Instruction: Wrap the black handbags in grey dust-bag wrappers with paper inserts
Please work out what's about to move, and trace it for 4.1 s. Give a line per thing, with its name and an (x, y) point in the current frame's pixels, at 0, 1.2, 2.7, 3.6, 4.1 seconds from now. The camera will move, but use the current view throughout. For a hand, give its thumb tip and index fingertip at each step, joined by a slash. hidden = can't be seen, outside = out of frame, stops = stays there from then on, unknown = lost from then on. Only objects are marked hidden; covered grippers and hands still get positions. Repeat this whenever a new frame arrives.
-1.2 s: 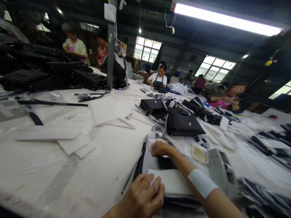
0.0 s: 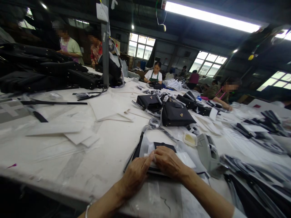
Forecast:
clear tape strip: (151, 153) (152, 163) stops
left hand: (144, 168)/(153, 155) (148, 171)/(154, 170) (148, 167)/(150, 173) (144, 183)/(154, 169) (149, 182)/(153, 175)
right hand: (155, 158)/(154, 163) (152, 212)/(144, 215) (147, 158)/(149, 161) (147, 156)/(149, 159) (149, 155)/(150, 159)

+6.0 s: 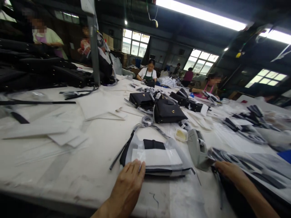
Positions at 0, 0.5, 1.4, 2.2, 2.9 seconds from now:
left hand: (135, 174)/(145, 163) (139, 173)/(145, 163) (140, 173)/(145, 163) (139, 172)/(144, 163) (137, 144)/(139, 140)

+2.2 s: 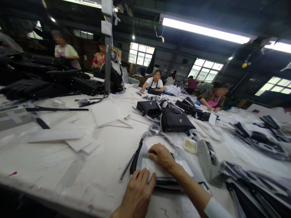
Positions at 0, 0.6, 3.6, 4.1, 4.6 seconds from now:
black handbag with gold clasp: (176, 121) (176, 121) (175, 122) (177, 120) (163, 123)
left hand: (149, 184)/(155, 174) (146, 153)/(148, 150) (163, 114)/(161, 114) (167, 110)/(166, 110) (147, 110)/(146, 111)
right hand: (148, 156)/(148, 156) (179, 174)/(174, 176) unknown

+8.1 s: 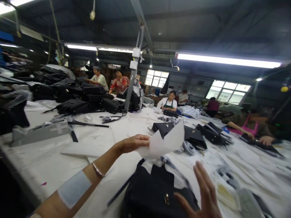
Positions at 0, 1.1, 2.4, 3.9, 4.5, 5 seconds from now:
black handbag with gold clasp: (157, 194) (162, 209) (164, 211) (159, 208) (161, 215) (162, 213)
thin grey wrapper sheet: (165, 142) (159, 204) (164, 199) (159, 204) (160, 212) (161, 212)
left hand: (151, 142)/(151, 145) outside (157, 208)/(166, 197) (154, 176)/(155, 160) (161, 177)/(158, 182) (157, 174)/(155, 168)

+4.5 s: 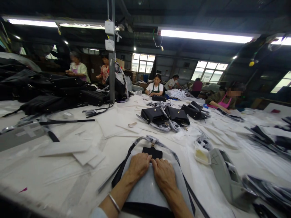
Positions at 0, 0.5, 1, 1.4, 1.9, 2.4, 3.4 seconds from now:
left hand: (149, 157)/(148, 161) (146, 155)/(145, 150) (146, 154)/(147, 156) (152, 156)/(150, 158) (154, 168)/(154, 169) (147, 213)/(156, 194) (147, 213)/(156, 196)
right hand: (154, 162)/(154, 166) (157, 158)/(159, 156) (167, 154)/(163, 153) (155, 163)/(160, 172) (149, 171)/(154, 171) (150, 171)/(153, 166) (153, 179)/(152, 178)

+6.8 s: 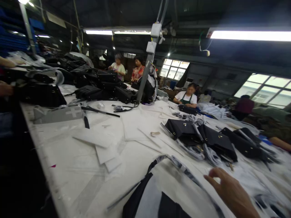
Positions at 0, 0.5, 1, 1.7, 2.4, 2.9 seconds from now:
black handbag with gold clasp: (157, 203) (157, 203) outside outside outside outside
thin grey wrapper sheet: (157, 197) (157, 197) (157, 197) (157, 197) (157, 197) (169, 217)
white foam strip: (149, 138) (148, 136) (164, 202) outside outside outside
right hand: (206, 175)/(211, 180) (158, 142)/(156, 140) outside/(183, 210) outside outside (201, 211)/outside

